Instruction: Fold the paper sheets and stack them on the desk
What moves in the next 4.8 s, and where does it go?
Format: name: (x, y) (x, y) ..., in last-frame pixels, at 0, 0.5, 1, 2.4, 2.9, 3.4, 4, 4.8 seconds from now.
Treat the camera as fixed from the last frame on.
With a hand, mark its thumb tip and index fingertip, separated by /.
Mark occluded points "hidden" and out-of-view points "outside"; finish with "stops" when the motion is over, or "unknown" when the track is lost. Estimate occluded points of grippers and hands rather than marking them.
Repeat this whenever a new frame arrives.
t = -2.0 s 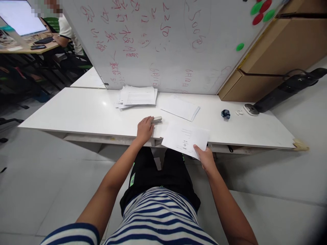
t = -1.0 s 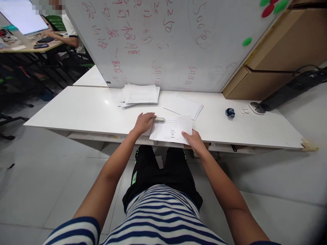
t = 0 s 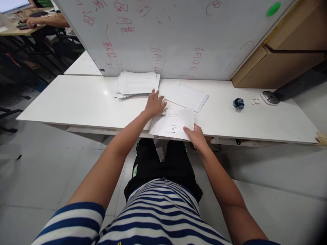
white sheets with black title: (173, 123) (175, 124) (175, 124) (198, 127) (161, 88) (137, 83) stops
left hand: (167, 103)/(166, 97) (166, 101)/(163, 95) (167, 103)/(167, 96) (163, 96)/(161, 95) (156, 114)/(154, 110) (154, 113)/(153, 110) stops
right hand: (184, 127)/(184, 123) (186, 129)/(186, 126) (187, 129)/(186, 126) (208, 134)/(210, 132) (171, 96)/(172, 88) (165, 92)/(166, 87) (187, 103)/(187, 106) (181, 101)/(184, 96)

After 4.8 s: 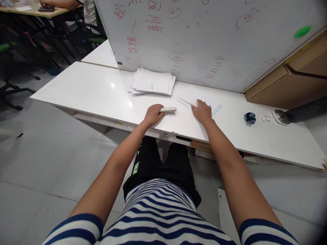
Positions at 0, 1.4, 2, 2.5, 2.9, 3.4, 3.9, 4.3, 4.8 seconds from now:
beige stapler: (167, 110) (161, 107) stops
white sheets with blank back: (197, 101) (198, 93) (207, 112) (222, 144) (222, 129) (238, 133) (275, 141) (271, 132) (192, 140)
light blue sheets with red stamp: hidden (199, 95) (195, 120) (191, 119) (191, 121) (208, 109) (200, 99) (200, 102) (200, 102)
left hand: (165, 113)/(165, 109) (161, 109)/(159, 105) (183, 112)/(176, 112) (181, 111)/(179, 114) (181, 111)/(177, 108) (200, 97)/(197, 101) (192, 92)/(193, 93) (205, 105)/(200, 104) (171, 127)/(174, 131)
right hand: (193, 106)/(196, 102) (204, 106)/(203, 107) (215, 129)/(209, 134) (217, 126)/(212, 134) (213, 125)/(210, 130) (233, 133)/(229, 131) (266, 151)/(261, 148) (256, 143)/(249, 139) (178, 149)/(174, 139)

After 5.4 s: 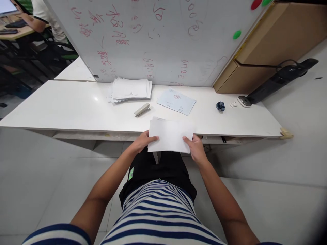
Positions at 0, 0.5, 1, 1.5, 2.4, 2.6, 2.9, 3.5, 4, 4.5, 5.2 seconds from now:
beige stapler: (143, 110) (143, 110) (143, 107) (152, 119) (153, 119) (152, 118) (151, 119) (151, 119) (151, 119) (151, 119) (147, 117)
white sheets with blank back: (171, 135) (168, 118) (180, 123) (170, 126) (167, 127) (167, 130) (178, 132) (181, 134) (181, 135) (185, 132) (132, 89)
left hand: (160, 136)/(158, 131) (159, 118)/(157, 117) (144, 102)/(144, 107) (155, 109)/(153, 114) (166, 111)/(162, 104) (162, 107)/(158, 102) (155, 100)/(156, 100) (153, 99)/(155, 100) (152, 99)/(154, 103) (143, 97)/(147, 102) (147, 119)/(146, 116)
right hand: (184, 135)/(183, 132) (177, 120)/(176, 119) (188, 128)/(189, 127) (178, 131)/(178, 131) (174, 133)/(175, 132) (176, 134)/(177, 133) (187, 138)/(188, 137) (189, 139)/(191, 136) (190, 139)/(191, 137) (194, 139)/(195, 135) (142, 91)/(143, 86)

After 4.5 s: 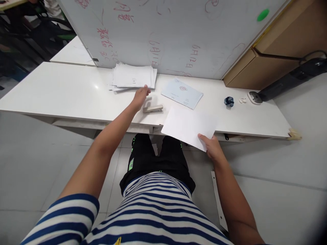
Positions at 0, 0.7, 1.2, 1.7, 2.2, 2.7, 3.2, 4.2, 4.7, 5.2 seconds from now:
beige stapler: (153, 109) (150, 108) (149, 107) (142, 102) stops
white sheets with blank back: (189, 127) (134, 77) stops
light blue sheets with red stamp: (182, 93) (182, 93) (182, 93) (181, 93) (184, 91) (189, 89) (181, 92) (177, 97) (178, 99) (179, 102)
left hand: (147, 86)/(151, 93) (149, 111)/(149, 107) (149, 110)/(148, 107) (142, 106)/(140, 103) (145, 105)/(138, 96) (177, 103)/(177, 97) (178, 104)/(176, 102) (174, 101)/(173, 101) (176, 104)/(179, 101) (179, 105)/(181, 102)
right hand: (198, 134)/(199, 131) (145, 79)/(147, 75) (168, 91)/(172, 84) (176, 102)/(181, 98) (184, 97)/(185, 101) (188, 97)/(189, 95) (188, 99)/(186, 95) (184, 103)/(181, 100) (186, 107)/(184, 106) (187, 110)/(186, 110)

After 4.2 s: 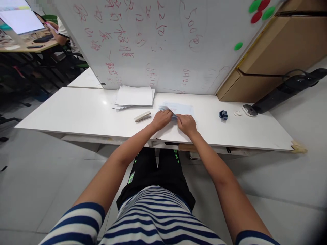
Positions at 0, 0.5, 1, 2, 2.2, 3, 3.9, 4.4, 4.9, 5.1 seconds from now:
beige stapler: (143, 116) (143, 116) (143, 116) (143, 116) (143, 116) (143, 116) (143, 116) (144, 116) (153, 127) (153, 128)
light blue sheets with red stamp: (172, 113) (172, 117) (172, 119) (166, 121) (169, 120) (167, 126) (171, 128) (178, 133) (168, 135) (168, 135)
left hand: (169, 116)/(169, 116) (171, 120)/(174, 116) (173, 120)/(176, 118) (164, 121)/(163, 114) (164, 120)/(165, 117) (153, 115)/(161, 115) (162, 128)/(162, 126) (146, 110)/(146, 113) (154, 122)/(152, 128) (155, 116)/(154, 119)
right hand: (178, 119)/(176, 115) (181, 122)/(179, 121) (181, 125)/(181, 125) (185, 120)/(186, 116) (178, 122)/(181, 116) (181, 132)/(179, 120) (180, 131)/(181, 129) (186, 139)/(189, 137) (178, 141)/(180, 139) (178, 141)/(180, 139)

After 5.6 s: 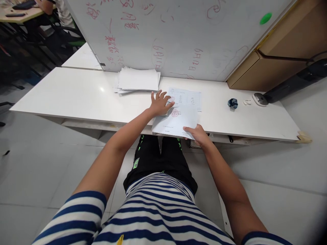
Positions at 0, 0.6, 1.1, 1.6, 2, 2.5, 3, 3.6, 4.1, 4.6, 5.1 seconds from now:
beige stapler: (159, 114) (160, 114) (158, 114) (159, 114) (158, 115) (157, 116) (152, 107) (151, 107) stops
light blue sheets with red stamp: (175, 120) (176, 122) (187, 126) (193, 127) (178, 100) (142, 80) stops
left hand: (174, 103)/(172, 100) (175, 108)/(173, 102) (154, 96)/(158, 101) (155, 103)/(157, 108) (156, 105)/(156, 108) (156, 103)/(153, 113) (146, 96)/(148, 105) (162, 105)/(162, 105) (178, 108)/(179, 102) (180, 102)/(178, 103) (179, 104)/(177, 95)
right hand: (183, 128)/(183, 125) (183, 129)/(184, 127) (195, 132)/(197, 128) (200, 133)/(203, 125) (185, 110)/(189, 102) (147, 83)/(153, 75) (180, 110)/(182, 103) (187, 106)/(186, 105) (186, 106)/(186, 103) (183, 107)/(184, 105) (190, 105)/(187, 102)

